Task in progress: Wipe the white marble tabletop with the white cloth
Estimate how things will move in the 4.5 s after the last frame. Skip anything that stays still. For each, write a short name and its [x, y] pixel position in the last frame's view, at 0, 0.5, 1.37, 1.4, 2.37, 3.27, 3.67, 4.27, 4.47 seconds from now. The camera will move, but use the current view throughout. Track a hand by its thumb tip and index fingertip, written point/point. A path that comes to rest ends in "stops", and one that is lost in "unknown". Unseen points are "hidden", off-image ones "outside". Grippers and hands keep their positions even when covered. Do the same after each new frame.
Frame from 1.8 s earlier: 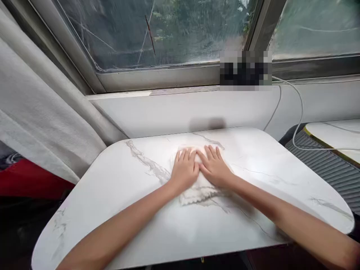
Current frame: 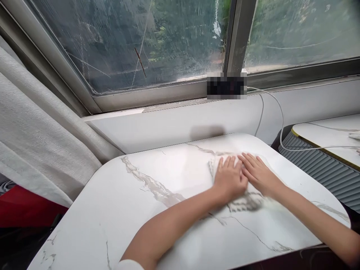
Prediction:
white cloth: [238, 184] [221, 149] [294, 211] [295, 213] [205, 151] [194, 240] [164, 183] [148, 164] [137, 184]
left hand: [245, 174]/[241, 161] [222, 142]/[219, 136] [305, 209]/[285, 182] [310, 217]/[288, 188] [205, 146]/[205, 140] [196, 242]/[195, 207] [162, 174]/[164, 164] [144, 160]/[146, 154] [131, 178]/[134, 168]
right hand: [243, 171]/[233, 159] [223, 138]/[218, 135] [301, 200]/[288, 176] [305, 208]/[293, 181] [206, 142]/[206, 137] [198, 230]/[190, 200] [167, 174]/[165, 162] [149, 159]/[150, 151] [136, 178]/[138, 166]

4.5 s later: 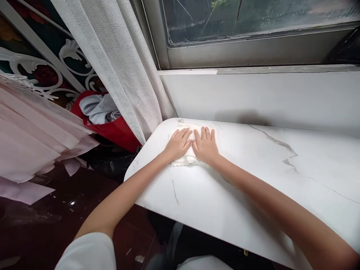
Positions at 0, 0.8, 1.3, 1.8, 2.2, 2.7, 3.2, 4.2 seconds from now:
white cloth: [192, 146] [154, 171] [179, 133] [179, 132] [162, 157] [173, 189] [200, 135] [237, 190]
left hand: [190, 140]/[192, 132] [151, 160]/[158, 151] [178, 126]/[182, 120] [179, 125]/[182, 119] [161, 149]/[165, 139] [169, 176]/[169, 161] [198, 127]/[201, 122] [236, 180]/[236, 163]
right hand: [194, 141]/[196, 131] [150, 172]/[152, 155] [180, 129]/[179, 123] [180, 129]/[181, 121] [163, 155]/[163, 143] [173, 184]/[168, 167] [201, 132]/[198, 124] [241, 189]/[233, 169]

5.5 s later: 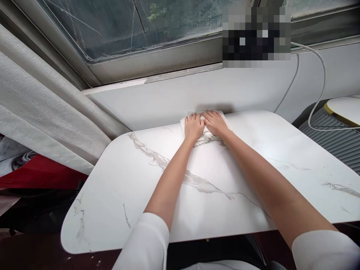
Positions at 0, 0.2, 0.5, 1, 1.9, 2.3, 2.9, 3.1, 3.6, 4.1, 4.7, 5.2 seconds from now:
white cloth: [205, 128] [209, 127] [215, 130] [229, 156] [288, 178] [254, 132] [259, 123] [268, 127] [300, 158] [304, 190] [255, 154] [230, 127]
left hand: [201, 120]/[201, 115] [205, 119]/[205, 114] [211, 122]/[210, 117] [225, 147]/[220, 135] [288, 168]/[279, 149] [255, 124]/[252, 118] [257, 114]/[253, 109] [268, 120]/[261, 113] [302, 152]/[288, 136] [303, 188]/[293, 162] [255, 148]/[253, 136] [229, 120]/[228, 114]
right hand: [206, 119]/[202, 114] [211, 118]/[207, 113] [217, 122]/[213, 116] [229, 146]/[223, 135] [291, 165]/[280, 150] [260, 124]/[251, 117] [260, 114]/[253, 108] [270, 119]/[262, 113] [301, 149]/[287, 135] [304, 183]/[292, 160] [258, 145]/[251, 135] [232, 119]/[227, 114]

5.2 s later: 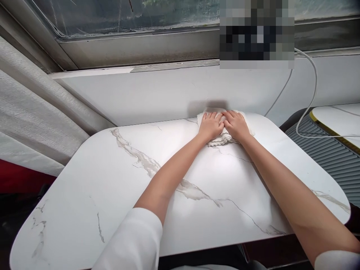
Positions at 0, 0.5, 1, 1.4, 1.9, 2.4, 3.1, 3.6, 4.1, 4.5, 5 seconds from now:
white cloth: [223, 128] [207, 134] [216, 186] [195, 211] [177, 152] [171, 132] [153, 149] [131, 221] [93, 217] [122, 151] [122, 137]
left hand: [222, 122]/[221, 115] [205, 128]/[205, 119] [215, 182]/[212, 161] [194, 206]/[194, 180] [173, 143]/[176, 137] [165, 123]/[169, 119] [147, 143]/[151, 135] [131, 209]/[135, 186] [91, 203]/[98, 183] [118, 143]/[123, 135] [118, 131]/[121, 124]
right hand: [225, 120]/[220, 114] [210, 126]/[205, 118] [217, 177]/[210, 157] [197, 202]/[190, 176] [180, 141]/[174, 134] [175, 121]/[172, 119] [153, 143]/[155, 131] [132, 214]/[130, 187] [89, 211]/[86, 190] [123, 147]/[124, 134] [120, 133]/[123, 124]

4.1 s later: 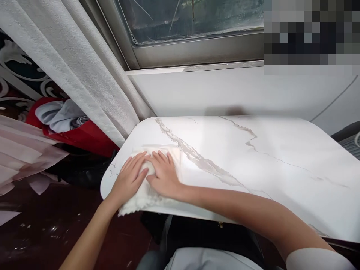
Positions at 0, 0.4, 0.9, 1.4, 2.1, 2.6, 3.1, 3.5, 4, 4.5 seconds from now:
white cloth: [148, 178] [163, 136] [163, 125] [149, 135] [131, 182] [141, 160] [160, 129] [166, 126] [167, 145] [175, 186]
left hand: [147, 168]/[149, 156] [162, 129]/[165, 123] [161, 120]/[162, 114] [147, 130]/[149, 123] [126, 177]/[130, 163] [139, 153]/[141, 143] [158, 122]/[160, 118] [165, 121]/[167, 116] [164, 138]/[167, 131] [171, 179]/[173, 162]
right hand: [148, 172]/[144, 158] [165, 132]/[166, 122] [163, 121]/[165, 114] [150, 132]/[151, 123] [130, 182]/[132, 163] [141, 151]/[141, 143] [161, 124]/[159, 118] [167, 122]/[167, 116] [167, 140]/[167, 131] [176, 182]/[171, 165]

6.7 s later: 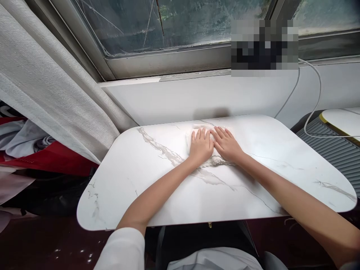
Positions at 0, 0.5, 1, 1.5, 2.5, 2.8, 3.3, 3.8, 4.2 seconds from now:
white cloth: [212, 147] [225, 184] [257, 194] [245, 148] [250, 128] [261, 141] [293, 179] [317, 181] [292, 150]
left hand: [211, 139]/[210, 131] [224, 176]/[220, 159] [258, 188]/[249, 167] [245, 140]/[243, 132] [250, 121]/[248, 116] [262, 134]/[257, 126] [294, 170]/[281, 152] [327, 175]/[309, 155] [296, 143]/[286, 131]
right hand: [214, 141]/[210, 131] [225, 179]/[222, 157] [257, 188]/[251, 165] [247, 139]/[241, 131] [253, 121]/[247, 116] [263, 134]/[257, 126] [292, 169]/[281, 151] [322, 171]/[305, 154] [296, 140]/[283, 131]

